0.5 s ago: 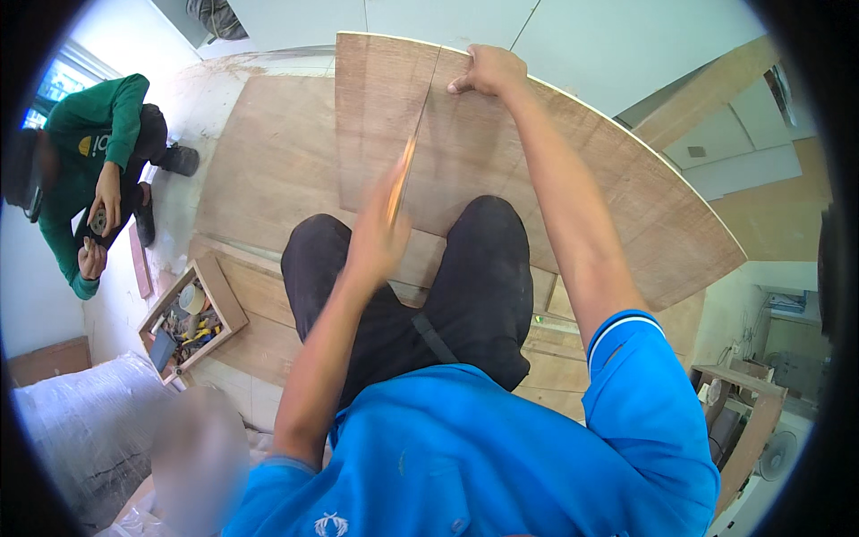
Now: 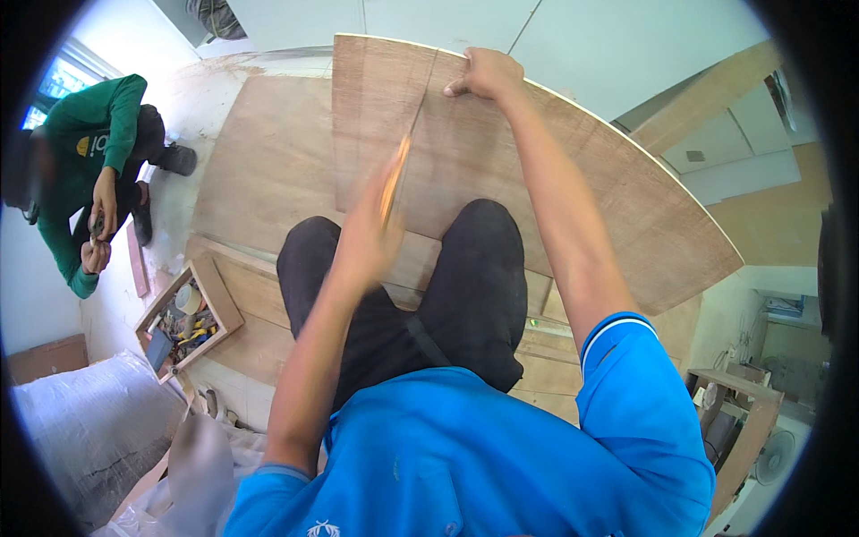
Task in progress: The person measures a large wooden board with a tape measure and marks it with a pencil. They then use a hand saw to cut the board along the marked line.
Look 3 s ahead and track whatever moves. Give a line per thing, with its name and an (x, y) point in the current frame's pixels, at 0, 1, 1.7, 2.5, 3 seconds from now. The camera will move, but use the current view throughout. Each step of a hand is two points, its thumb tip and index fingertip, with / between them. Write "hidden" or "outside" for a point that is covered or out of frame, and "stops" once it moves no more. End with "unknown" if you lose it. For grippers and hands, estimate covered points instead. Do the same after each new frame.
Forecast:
hand saw with orange handle: (403, 156) (419, 97) (415, 109) stops
left hand: (385, 213)/(390, 155) (409, 154)/(408, 102) (381, 245)/(356, 218) (388, 262)/(376, 233) (372, 236)/(365, 206)

